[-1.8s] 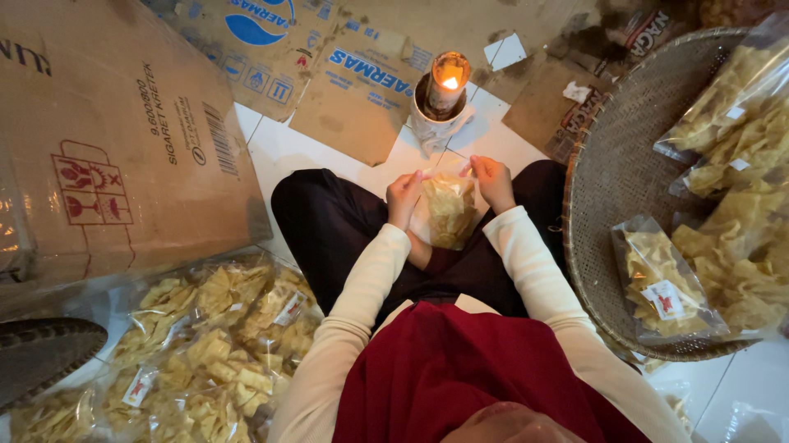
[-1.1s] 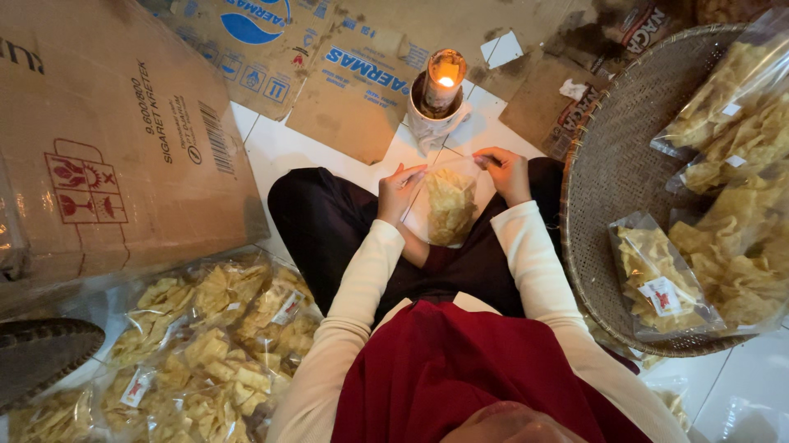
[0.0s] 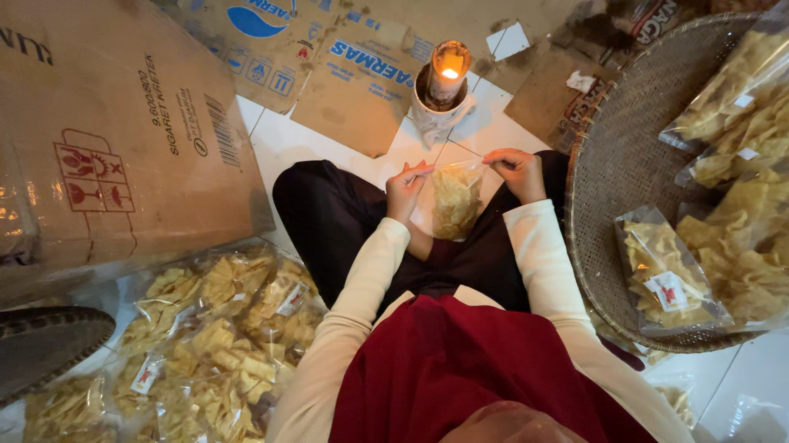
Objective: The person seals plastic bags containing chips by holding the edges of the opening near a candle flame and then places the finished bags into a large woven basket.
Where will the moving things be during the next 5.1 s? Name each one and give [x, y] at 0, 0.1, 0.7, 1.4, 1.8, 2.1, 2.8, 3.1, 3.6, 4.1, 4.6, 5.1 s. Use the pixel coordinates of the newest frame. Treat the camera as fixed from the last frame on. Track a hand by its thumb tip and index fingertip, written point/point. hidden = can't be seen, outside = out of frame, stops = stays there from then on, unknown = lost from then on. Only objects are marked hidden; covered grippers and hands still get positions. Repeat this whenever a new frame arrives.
clear plastic bag of chips: [454, 199] [454, 200] [455, 201] [455, 203] [455, 203] [455, 203] [453, 204] [454, 207] [454, 206] [452, 205] [438, 167] [417, 97]
left hand: [424, 173]/[431, 170] [425, 173]/[431, 170] [430, 175]/[435, 175] [430, 179]/[436, 179] [428, 178]/[434, 178] [428, 179]/[433, 179] [430, 176]/[424, 158] [463, 172]/[460, 170] [463, 173]/[458, 169] [459, 168]/[455, 168] [440, 127]/[436, 126] [413, 62]/[405, 58]
right hand: [491, 162]/[489, 159] [492, 162]/[489, 158] [471, 163]/[468, 158] [475, 169]/[471, 163] [475, 171]/[473, 164] [474, 170]/[472, 165] [474, 172]/[474, 169] [472, 174]/[472, 172] [474, 175]/[470, 166] [470, 172]/[469, 169] [452, 128]/[454, 129] [435, 69]/[435, 62]

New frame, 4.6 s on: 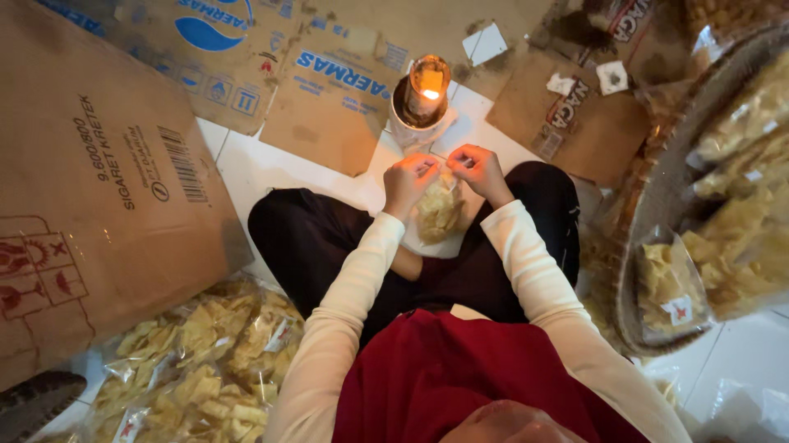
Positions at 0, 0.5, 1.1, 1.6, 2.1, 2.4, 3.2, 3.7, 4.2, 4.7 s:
clear plastic bag of chips: [439, 204] [412, 135] [407, 126] [404, 125] [401, 124] [398, 123] [393, 120] [393, 122] [403, 130] [407, 125]
left hand: [439, 165]/[434, 163] [406, 101]/[396, 96] [397, 87]/[389, 84] [392, 89]/[385, 86] [386, 90]/[381, 87] [382, 89]/[379, 88] [376, 96]/[373, 94] [376, 100]/[373, 96] [396, 102]/[388, 100] [395, 97]/[389, 95]
right hand: [451, 162]/[453, 162] [429, 102]/[429, 94] [421, 86]/[422, 86] [417, 83]/[418, 84] [417, 80]/[416, 82] [414, 81]/[415, 82] [408, 81]/[409, 82] [410, 86]/[411, 83] [431, 93]/[433, 91] [421, 87]/[419, 93]

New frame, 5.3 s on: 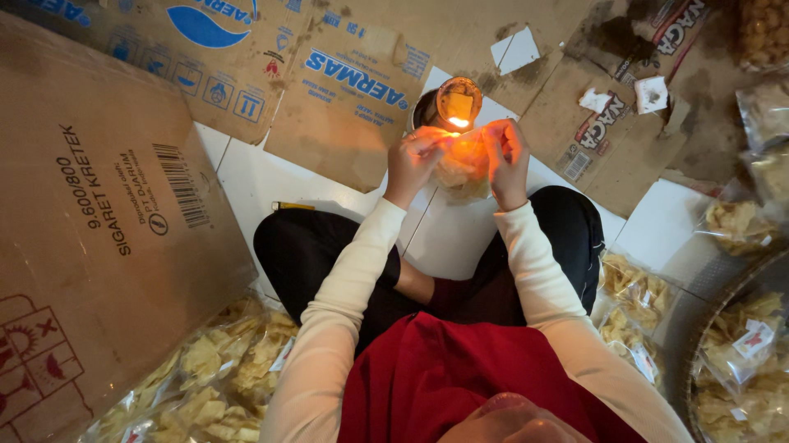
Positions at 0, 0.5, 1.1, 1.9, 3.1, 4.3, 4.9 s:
clear plastic bag of chips: [464, 166] [465, 166] [468, 181] [468, 178] [468, 184] [482, 186] [486, 188]
left hand: [445, 144]/[444, 139] [452, 146]/[447, 141] [450, 150]/[443, 139] [445, 148]/[440, 141] [460, 157]/[454, 150] [465, 161]/[462, 157] [470, 171]/[469, 165]
right hand: [489, 132]/[487, 137] [489, 132]/[487, 137] [492, 126]/[489, 132] [494, 124]/[490, 130] [478, 158]/[480, 142] [494, 152]/[495, 153] [488, 164]/[483, 157]

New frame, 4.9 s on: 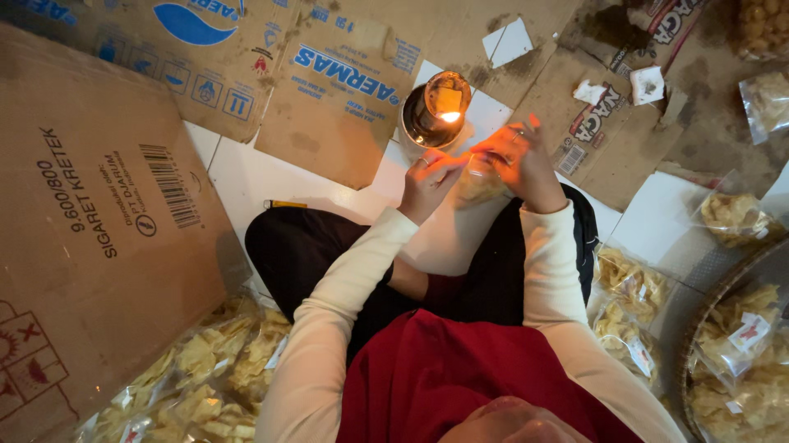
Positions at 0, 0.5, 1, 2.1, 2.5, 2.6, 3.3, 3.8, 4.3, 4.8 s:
clear plastic bag of chips: [478, 182] [467, 186] [468, 190] [454, 184] [457, 190] [457, 190] [450, 177] [453, 171] stops
left hand: [462, 166]/[461, 160] [449, 171]/[458, 163] [455, 178]/[459, 169] [447, 154]/[441, 151] [453, 156]/[450, 149] [452, 156]/[449, 148] [439, 155]/[430, 140] [441, 145]/[430, 134] stops
right hand: [480, 158]/[474, 151] [484, 162]/[489, 160] [474, 165]/[468, 157] [468, 152]/[474, 149] [461, 155]/[469, 153] [462, 154]/[469, 153] [466, 147]/[475, 143] [474, 135]/[477, 130] [481, 133]/[480, 129] [485, 131]/[484, 130]

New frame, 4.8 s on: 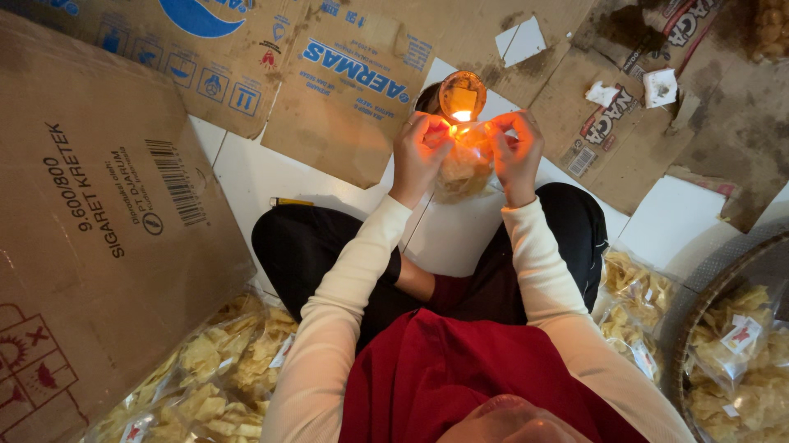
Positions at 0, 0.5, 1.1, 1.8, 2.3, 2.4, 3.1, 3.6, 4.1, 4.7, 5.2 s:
clear plastic bag of chips: [466, 165] [466, 163] [467, 161] [476, 170] [472, 177] [471, 181] [473, 187] [482, 194] [482, 194] [479, 196] [475, 197]
left hand: [449, 140]/[441, 130] [447, 139]/[440, 130] [447, 135]/[440, 131] [457, 144]/[450, 140] [460, 148]/[454, 144] [462, 151]/[455, 146] [466, 154]/[466, 147] [474, 168]/[473, 155] [470, 169]/[472, 161] stops
right hand: [495, 128]/[493, 127] [498, 127]/[498, 129] [501, 129]/[503, 129] [513, 149]/[495, 133] [496, 152]/[492, 130] [488, 152]/[486, 134] [490, 155]/[488, 138] [490, 155]/[494, 153] [491, 155]/[490, 150] [487, 168]/[486, 161] [478, 167]/[482, 160]

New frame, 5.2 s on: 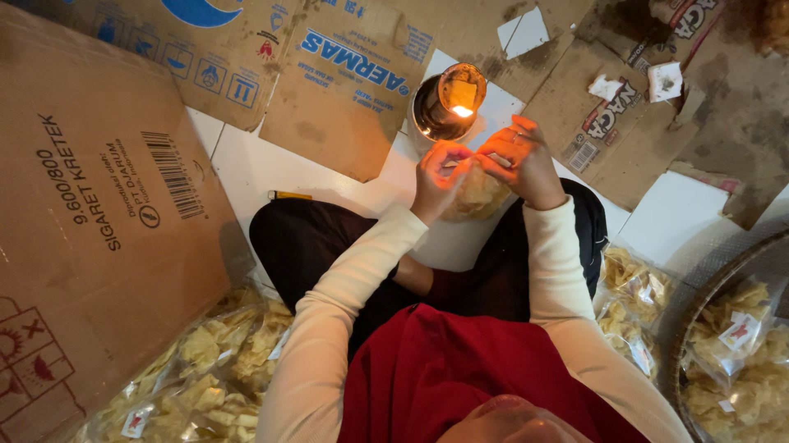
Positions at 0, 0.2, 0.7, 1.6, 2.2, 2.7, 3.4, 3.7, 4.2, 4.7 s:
clear plastic bag of chips: [476, 192] [474, 192] [469, 176] [461, 167] [464, 160] stops
left hand: [470, 160]/[467, 153] [474, 158]/[468, 155] [467, 149]/[463, 144] [454, 139]/[448, 134] [460, 141]/[453, 134] [455, 143]/[446, 130] [454, 133]/[446, 124] stops
right hand: [479, 162]/[484, 154] [476, 160]/[487, 151] [478, 148]/[487, 141] [478, 147]/[488, 133] [477, 147]/[487, 132] [471, 143]/[488, 123] [475, 135]/[489, 122] [480, 133]/[490, 122] [486, 133]/[492, 125] [488, 132]/[494, 129]

